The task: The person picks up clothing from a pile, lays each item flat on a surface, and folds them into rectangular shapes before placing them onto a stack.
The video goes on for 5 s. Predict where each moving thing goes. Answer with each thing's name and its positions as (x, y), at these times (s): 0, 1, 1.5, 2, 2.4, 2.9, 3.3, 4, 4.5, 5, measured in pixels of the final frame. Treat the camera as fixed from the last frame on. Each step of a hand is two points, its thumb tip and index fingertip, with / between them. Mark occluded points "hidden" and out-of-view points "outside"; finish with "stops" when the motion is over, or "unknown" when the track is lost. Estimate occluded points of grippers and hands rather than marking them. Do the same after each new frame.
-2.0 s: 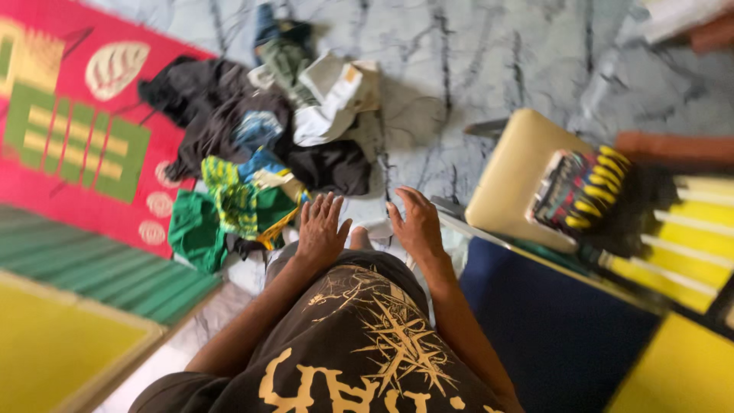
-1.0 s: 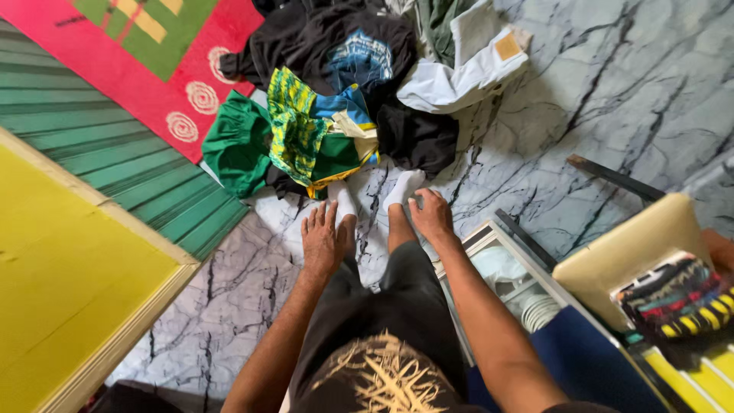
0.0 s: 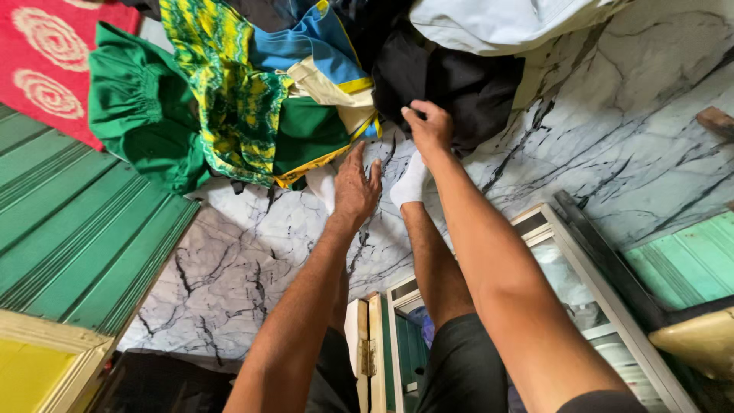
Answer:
black T-shirt: (450, 86) outside outside outside outside outside outside outside outside outside
left hand: (378, 161)/(361, 142) outside unknown
right hand: (403, 110)/(411, 103) outside outside outside outside outside outside outside outside outside

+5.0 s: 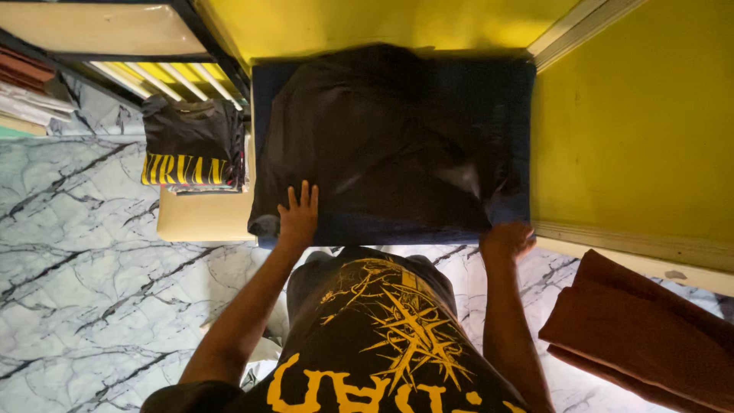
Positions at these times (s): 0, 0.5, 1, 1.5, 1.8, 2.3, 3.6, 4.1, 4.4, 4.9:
black T-shirt: (378, 143) (381, 147) (373, 143) (376, 121) (382, 129) (393, 139) (401, 144) (406, 138) (399, 137) (407, 145)
left hand: (311, 214)/(314, 187) (299, 180)/(264, 159) (289, 186)/(253, 181) (280, 191)/(260, 195) (276, 201)/(263, 202) (284, 197)/(268, 199) (303, 142)/(292, 134) (303, 79)/(297, 77) (273, 87)/(258, 83) (306, 225)/(283, 227)
right hand: (491, 230)/(509, 228) (468, 165)/(503, 170) (491, 151)/(495, 155) (501, 92)/(531, 83) (497, 130)/(519, 135) (489, 169)/(499, 158) (491, 194)/(519, 185) (493, 195)/(519, 185) (500, 198)/(524, 191) (515, 207)/(536, 209)

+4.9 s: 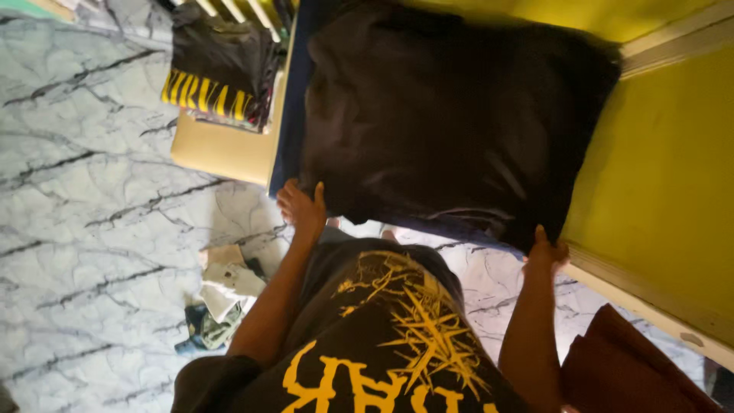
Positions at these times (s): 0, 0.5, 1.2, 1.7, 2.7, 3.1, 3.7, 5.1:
black T-shirt: (447, 124) (443, 130) (451, 111) (453, 102) (450, 111) (451, 108) (445, 107) (398, 101)
left hand: (319, 183)/(294, 179) (297, 199)/(291, 200) (291, 120)/(302, 131) (308, 145)/(291, 136) (346, 130)/(334, 142) (364, 109)/(352, 80) (311, 139)/(284, 137) (265, 149)/(260, 156)
right hand: (542, 220)/(563, 227) (545, 230)/(560, 241) (586, 200)/(580, 208) (549, 201)/(573, 205) (501, 177)/(509, 181) (477, 149)/(514, 122) (435, 155)/(476, 125) (296, 85)/(293, 42)

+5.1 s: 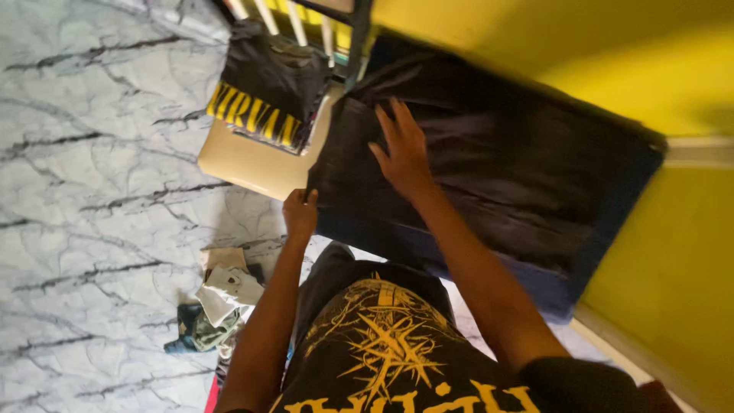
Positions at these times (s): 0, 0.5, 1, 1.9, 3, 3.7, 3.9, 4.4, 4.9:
black T-shirt: (459, 166) (477, 165) (473, 170) (479, 160) (474, 164) (484, 164) (484, 164) (478, 164) (495, 163)
left hand: (315, 190)/(308, 195) (378, 208)/(356, 174) (372, 182)/(352, 154) (353, 162)/(355, 147) (385, 209)/(371, 169) (422, 88)/(413, 65) (423, 78)/(410, 47) (433, 73)/(422, 46) (425, 35)/(419, 33)
right hand: (373, 148)/(382, 111) (527, 259)/(561, 249) (518, 235)/(549, 217) (405, 164)/(410, 155) (530, 227)/(570, 221) (588, 169)/(619, 153) (591, 150)/(621, 131) (581, 157)/(599, 117) (616, 151)/(628, 151)

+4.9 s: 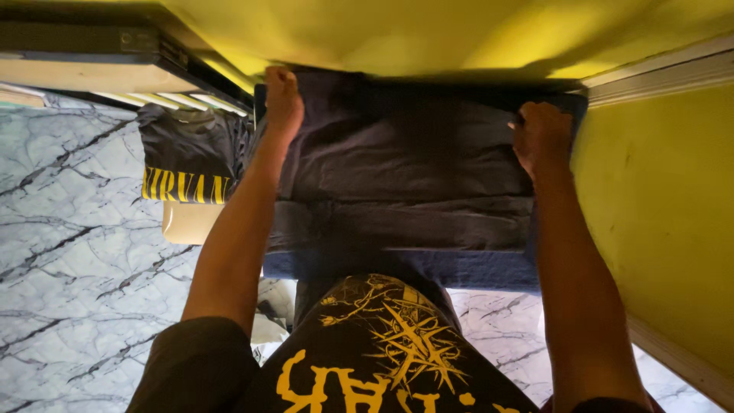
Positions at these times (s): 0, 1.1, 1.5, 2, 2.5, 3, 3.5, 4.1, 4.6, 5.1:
black T-shirt: (401, 170) (393, 203) (390, 201) (389, 210) (380, 213) (376, 207) (381, 205) (385, 206) (379, 207) (389, 208)
left hand: (290, 72)/(287, 70) (281, 219)/(257, 201) (266, 214)/(264, 206) (273, 224)/(274, 219) (269, 243)/(277, 237) (269, 259)/(267, 238) (269, 183)/(261, 184) (263, 205)/(240, 184) (316, 221)/(304, 192) (305, 219)/(302, 195)
right hand: (512, 124)/(522, 121) (519, 207)/(517, 198) (524, 206)/(523, 195) (397, 227)/(402, 197) (334, 235)/(327, 203) (325, 242)/(314, 233) (327, 189)/(336, 189) (328, 210)/(326, 198) (476, 199)/(516, 197) (508, 212)/(509, 198)

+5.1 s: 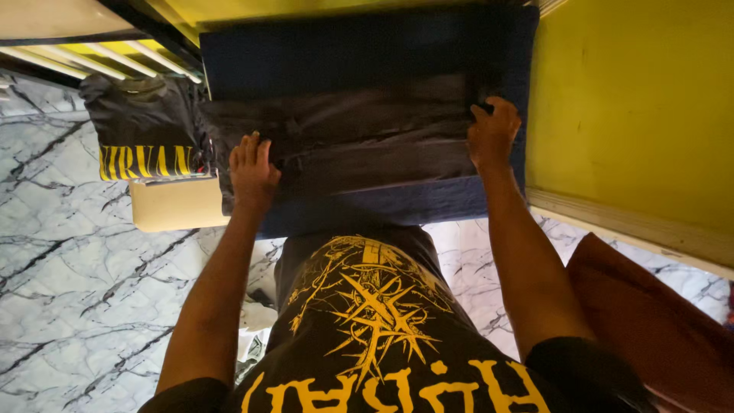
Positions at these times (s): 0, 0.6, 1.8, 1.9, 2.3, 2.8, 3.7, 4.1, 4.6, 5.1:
left hand: (274, 165)/(265, 138) (265, 166)/(260, 151) (311, 129)/(259, 101) (312, 129)/(259, 99) (315, 134)/(259, 98) (312, 146)/(312, 136) (294, 130)/(245, 107) (293, 129)/(236, 99) (314, 133)/(289, 101) (262, 124)/(206, 92)
right hand: (477, 125)/(475, 110) (481, 126)/(482, 118) (398, 106)/(420, 68) (421, 102)/(450, 66) (443, 117)/(492, 74) (464, 120)/(466, 111) (427, 92)/(479, 70) (416, 96)/(483, 67) (318, 137)/(323, 102) (434, 94)/(482, 70)

